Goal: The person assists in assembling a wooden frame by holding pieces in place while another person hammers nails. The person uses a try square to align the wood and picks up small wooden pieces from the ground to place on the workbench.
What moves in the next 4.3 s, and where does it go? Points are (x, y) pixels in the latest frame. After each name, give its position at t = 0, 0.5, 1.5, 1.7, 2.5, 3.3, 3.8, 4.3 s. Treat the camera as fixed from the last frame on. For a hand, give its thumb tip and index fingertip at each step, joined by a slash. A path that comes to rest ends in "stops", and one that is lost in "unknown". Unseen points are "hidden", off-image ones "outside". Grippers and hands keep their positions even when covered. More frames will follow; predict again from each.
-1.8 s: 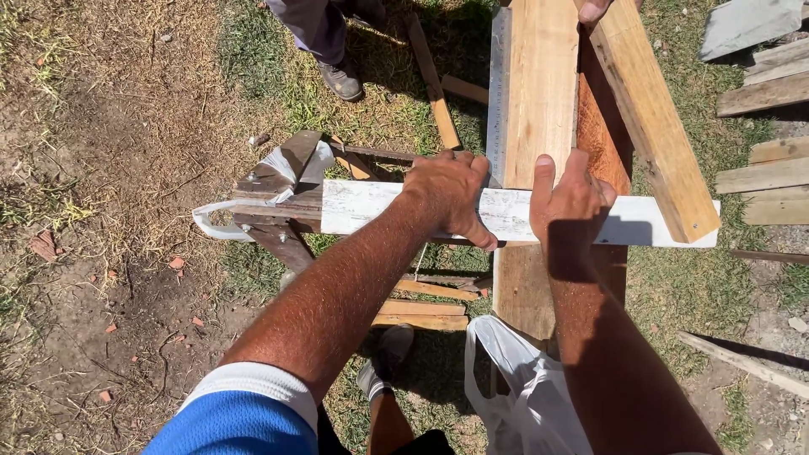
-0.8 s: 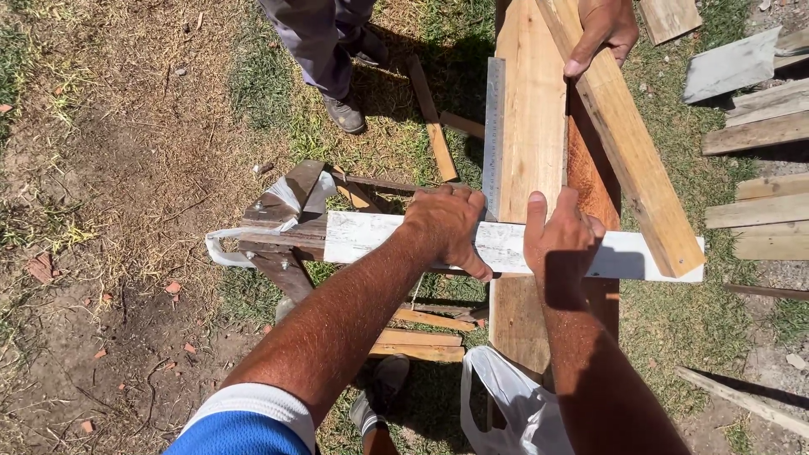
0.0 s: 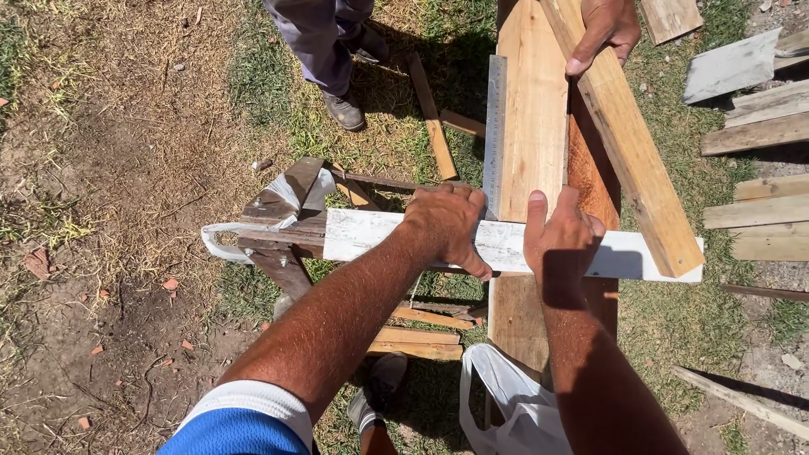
metal try square with wooden handle: (494, 147) (496, 146) (497, 146) (495, 146) (472, 117) outside outside outside
left hand: (497, 281)/(471, 209) (499, 281)/(473, 209) (499, 280)/(473, 209) (499, 280)/(472, 210) (478, 200)/(444, 177) outside outside outside
right hand: (541, 194)/(556, 197) (540, 194)/(558, 194) (541, 193)/(558, 196) (540, 193)/(560, 195) (538, 191)/(552, 197) outside outside outside

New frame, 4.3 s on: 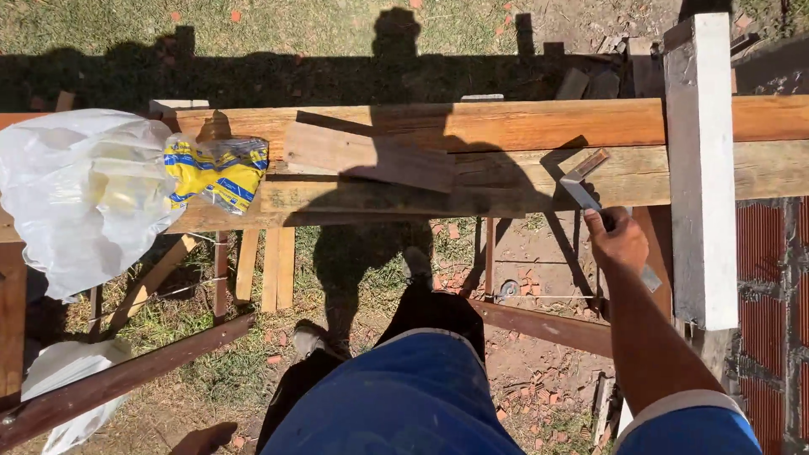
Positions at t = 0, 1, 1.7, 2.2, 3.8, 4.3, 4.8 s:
long stained wooden slat: (373, 197) (373, 197) hidden hidden outside outside outside
left hand: (237, 454)/(238, 421) outside outside outside outside outside outside

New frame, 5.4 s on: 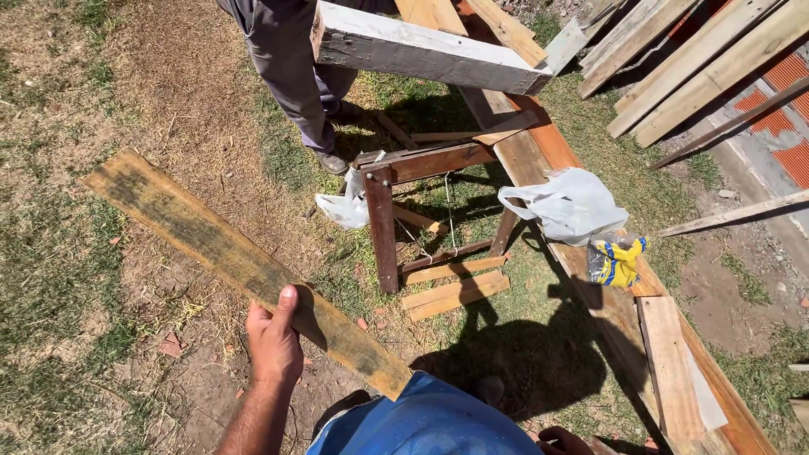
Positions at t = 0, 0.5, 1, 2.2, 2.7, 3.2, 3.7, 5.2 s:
long stained wooden slat: (250, 269) (253, 266) (242, 228) (554, 194) (582, 203) (580, 207) (594, 200) (602, 154)
left hand: (288, 290)/(282, 290) (286, 283)/(282, 281) (287, 260)/(282, 255) (529, 442)/(563, 369) unknown
right hand: (533, 438)/(535, 434) (532, 427)/(532, 422) (527, 415)/(527, 412) (558, 339)/(572, 315) (576, 344)/(577, 323) (603, 320)/(586, 287) (594, 284)/(591, 287) (625, 208)/(614, 202)

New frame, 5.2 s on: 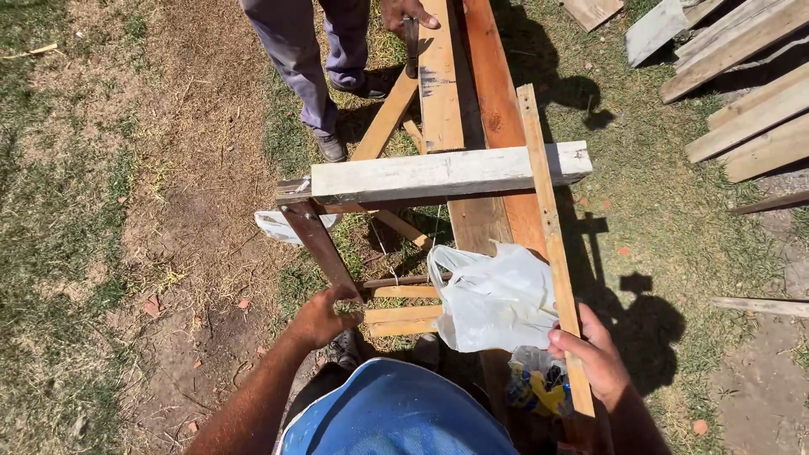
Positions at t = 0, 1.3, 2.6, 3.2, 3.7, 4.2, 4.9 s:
long stained wooden slat: (554, 246) (565, 212) (536, 232) (552, 266) (518, 233) (544, 220) (547, 103)
left hand: (360, 318)/(355, 301) (307, 403)/(298, 385) (284, 440)/(277, 423) (282, 436)/(279, 421) unknown
right hand: (554, 334)/(552, 315) (553, 288)/(586, 264) (534, 304)/(566, 276) (631, 347)/(635, 300) (597, 279)/(591, 234) (647, 268)/(636, 213) (604, 275)/(616, 242)

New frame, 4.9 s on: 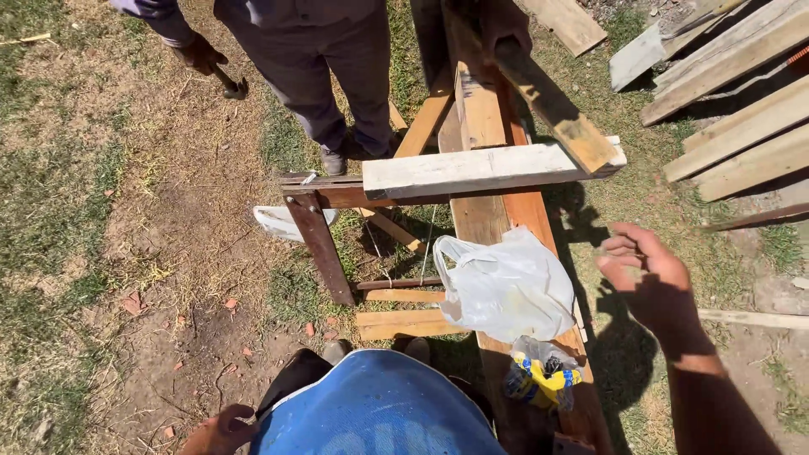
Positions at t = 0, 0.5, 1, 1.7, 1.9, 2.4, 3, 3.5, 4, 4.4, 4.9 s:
short brown wooden board: outside outside outside outside outside outside outside (612, 267) (516, 210) (557, 190) (535, 190)
short pale gray board: hidden hidden hidden outside outside outside hidden hidden (476, 183) (511, 209) (510, 216)
left hand: (260, 427)/(254, 412) (229, 385)/(227, 376) (236, 370)/(236, 359) (295, 347)/(295, 337) (325, 320)/(328, 309) (312, 301)/(316, 291) (285, 314)/(289, 299) (408, 271)/(409, 255) (467, 195)/(438, 183) (465, 206)/(449, 194) (460, 235)/(453, 190)
right hand: (604, 258)/(615, 229) (457, 360)/(460, 339) (442, 399)/(450, 379) (658, 404)/(664, 391) outside outside outside (604, 297)/(630, 270) (510, 237)/(511, 198) (540, 215)/(552, 182) (509, 205)/(536, 178)

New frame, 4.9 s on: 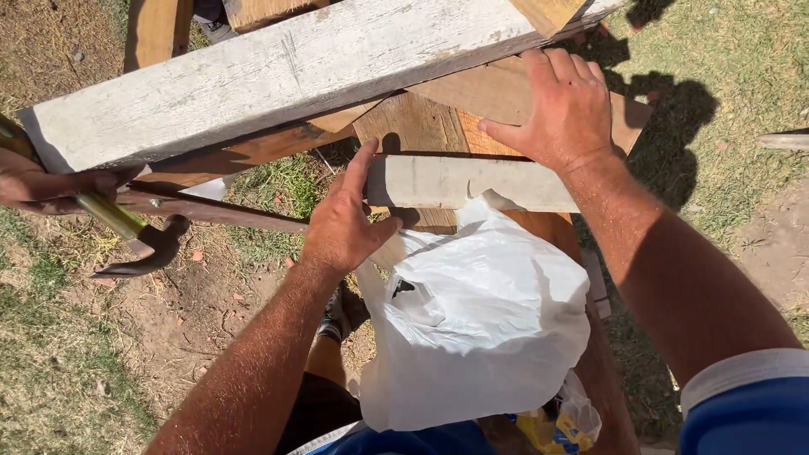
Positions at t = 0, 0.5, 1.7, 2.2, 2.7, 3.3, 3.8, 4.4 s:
short brown wooden board: (528, 99) (502, 124) (463, 105) (462, 122) (458, 123) (463, 130) stops
short pale gray board: (478, 183) (483, 206) (538, 102) (520, 121) (525, 121) (502, 131) (499, 124) (498, 118)
left hand: (400, 223)/(370, 140) (393, 239)/(376, 183) (434, 171)/(395, 156) (450, 187)/(416, 180) (456, 198)/(422, 146) (459, 203)/(444, 136) (490, 182)/(449, 131) (431, 134)/outside
right hand: (485, 127)/(530, 63) (491, 155)/(505, 93) (626, 43)/(612, 47) (564, 45)/(560, 31) (556, 45)/(542, 27) (530, 70)/(526, 51) (459, 108)/(534, 48) (467, 113)/(535, 57)

